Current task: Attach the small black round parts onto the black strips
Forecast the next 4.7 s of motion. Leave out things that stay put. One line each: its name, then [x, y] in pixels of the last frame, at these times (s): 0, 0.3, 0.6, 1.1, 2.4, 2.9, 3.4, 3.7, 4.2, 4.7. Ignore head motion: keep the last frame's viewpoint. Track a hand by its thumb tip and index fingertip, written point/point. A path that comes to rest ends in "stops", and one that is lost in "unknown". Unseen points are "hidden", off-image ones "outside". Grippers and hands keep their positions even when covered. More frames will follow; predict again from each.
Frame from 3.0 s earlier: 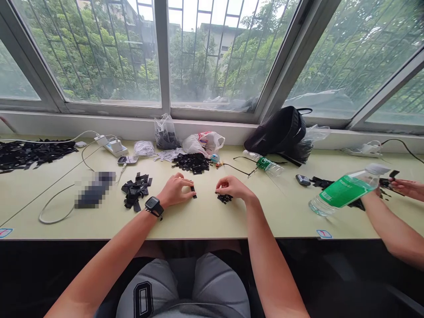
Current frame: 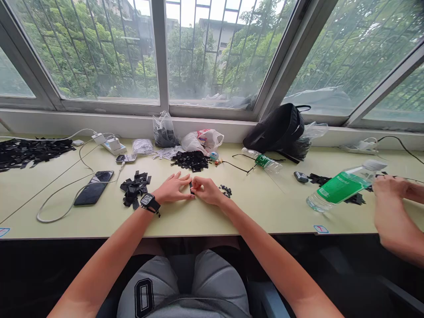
black strip: [191, 188] [192, 187] [193, 186] [195, 181] [195, 187] [193, 184] [198, 172] stops
left hand: [193, 199]/[196, 182] [194, 193]/[194, 186] [193, 185]/[191, 188] [193, 180]/[192, 181] [189, 182]/[192, 183] [189, 185]/[192, 186] [173, 176]/[174, 174] [147, 180]/[144, 184] [171, 175]/[171, 178] [182, 172]/[181, 174]
right hand: [193, 192]/[196, 191] [196, 192]/[194, 189] [195, 190]/[192, 184] [197, 183]/[195, 177] [200, 187]/[195, 188] [199, 189]/[193, 190] [204, 178]/[202, 176] [207, 175]/[206, 173] [216, 184]/[216, 186] [219, 197]/[219, 196]

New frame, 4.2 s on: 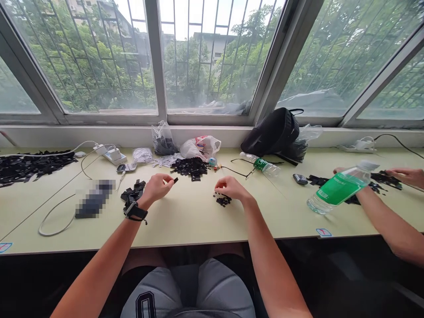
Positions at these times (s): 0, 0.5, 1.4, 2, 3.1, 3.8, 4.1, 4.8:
black strip: [174, 181] [181, 183] [174, 179] [167, 181] [179, 180] [180, 183] [183, 186] [189, 186]
left hand: [171, 182]/[171, 185] [181, 179]/[181, 181] [171, 175]/[173, 176] [164, 181]/[165, 182] [183, 184]/[183, 177] [184, 183]/[183, 182] [182, 181]/[187, 180] [193, 192]/[189, 196]
right hand: [217, 189]/[216, 191] [220, 202]/[220, 201] [218, 196]/[220, 196] [223, 201]/[223, 200] [220, 198]/[222, 198] [195, 195]/[195, 195] [192, 194]/[191, 186] [191, 189]/[193, 192]

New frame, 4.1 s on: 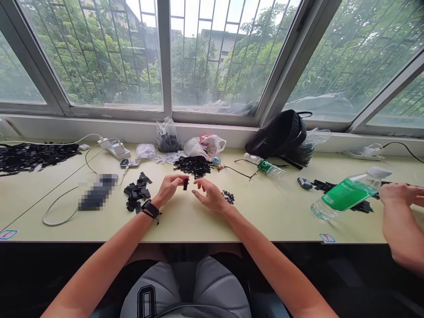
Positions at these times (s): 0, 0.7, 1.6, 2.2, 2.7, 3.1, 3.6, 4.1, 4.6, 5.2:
black strip: [185, 185] [192, 185] [194, 190] [194, 191] [194, 191] [192, 190] [189, 194] [192, 195] stops
left hand: [185, 179]/[190, 178] [196, 191]/[192, 194] [192, 190]/[188, 196] [191, 190]/[188, 196] [188, 194]/[199, 191] [191, 191]/[198, 188] [188, 193]/[196, 188] [193, 196]/[197, 189] [196, 199]/[199, 191] [196, 200]/[198, 190]
right hand: [194, 193]/[194, 185] [194, 188]/[196, 191] [199, 189]/[199, 187] [199, 190]/[199, 187] [209, 177]/[212, 180] [219, 195]/[220, 194] [215, 195]/[217, 194] [204, 187]/[204, 188] [197, 192]/[196, 193] [196, 193]/[195, 191]

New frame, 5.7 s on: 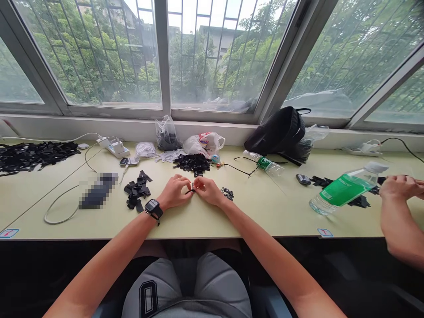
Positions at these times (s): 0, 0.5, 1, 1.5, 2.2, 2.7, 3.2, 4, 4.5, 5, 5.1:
black strip: [191, 191] [192, 185] [194, 188] [194, 187] [194, 186] [195, 186] [200, 176] [200, 176] hidden hidden hidden
left hand: [192, 193]/[192, 193] [189, 181]/[189, 181] [193, 185]/[195, 178] [196, 188]/[198, 180] [193, 184]/[192, 181] [193, 187]/[194, 186] [165, 172]/[166, 171] [164, 175]/[156, 177] [183, 178]/[184, 178] [183, 182]/[183, 178] [183, 182]/[182, 178]
right hand: [198, 190]/[194, 188] [196, 187]/[194, 188] [194, 189]/[191, 184] [193, 188]/[196, 188] [197, 186]/[194, 187] [199, 189]/[195, 192] [210, 177]/[206, 175] [231, 190]/[228, 190] [225, 190]/[226, 190] [226, 183]/[226, 184] [223, 181]/[223, 182]

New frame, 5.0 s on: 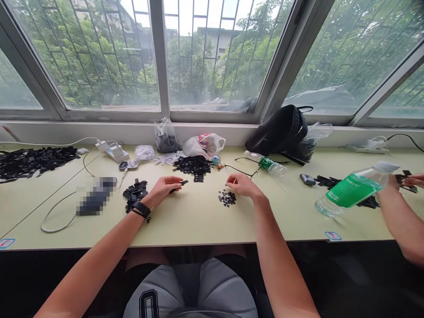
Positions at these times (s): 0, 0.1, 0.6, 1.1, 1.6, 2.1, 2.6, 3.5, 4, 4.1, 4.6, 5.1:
black strip: [180, 185] [182, 183] [187, 187] [188, 189] [187, 187] [192, 191] [194, 189] [194, 195] [194, 196] [194, 198] stops
small black round part: hidden [224, 182] [197, 197] [195, 201] hidden hidden hidden hidden hidden hidden hidden hidden
left hand: [183, 185]/[184, 181] [183, 186]/[183, 181] [188, 189]/[187, 185] [188, 189]/[188, 185] [185, 188]/[186, 182] [190, 192]/[191, 186] [192, 189]/[190, 188] [190, 197]/[195, 192] [195, 205]/[200, 197] [196, 205]/[200, 195] [195, 201]/[197, 193] [195, 203]/[196, 194]
right hand: [228, 186]/[228, 186] [224, 183]/[224, 184] [200, 197]/[199, 199] [197, 200]/[196, 201] [199, 194]/[198, 195] [196, 188]/[193, 191] [197, 188]/[201, 192] [197, 192]/[203, 193] [206, 184]/[201, 184] [204, 185]/[201, 184] [200, 193]/[194, 192] [196, 196]/[191, 194]

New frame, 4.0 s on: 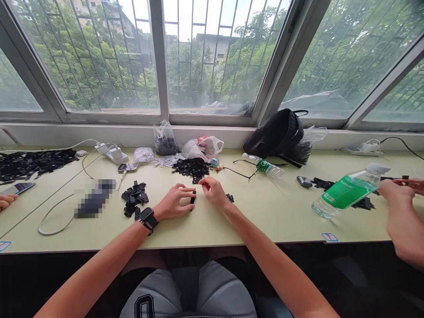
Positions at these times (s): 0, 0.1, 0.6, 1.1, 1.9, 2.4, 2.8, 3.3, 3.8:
left hand: [193, 207]/[199, 199] [194, 207]/[199, 197] [193, 203]/[195, 195] [194, 205]/[194, 196] [195, 205]/[194, 196] [194, 205]/[193, 197] [193, 203]/[193, 197] [187, 195]/[187, 198] [193, 195]/[191, 191]
right hand: [204, 186]/[199, 186] [203, 187]/[199, 186] [198, 195]/[192, 193] [194, 198]/[189, 195] [194, 198]/[190, 192] [195, 198]/[194, 196] [195, 198]/[193, 196] [195, 196]/[191, 197] [193, 193]/[191, 190]

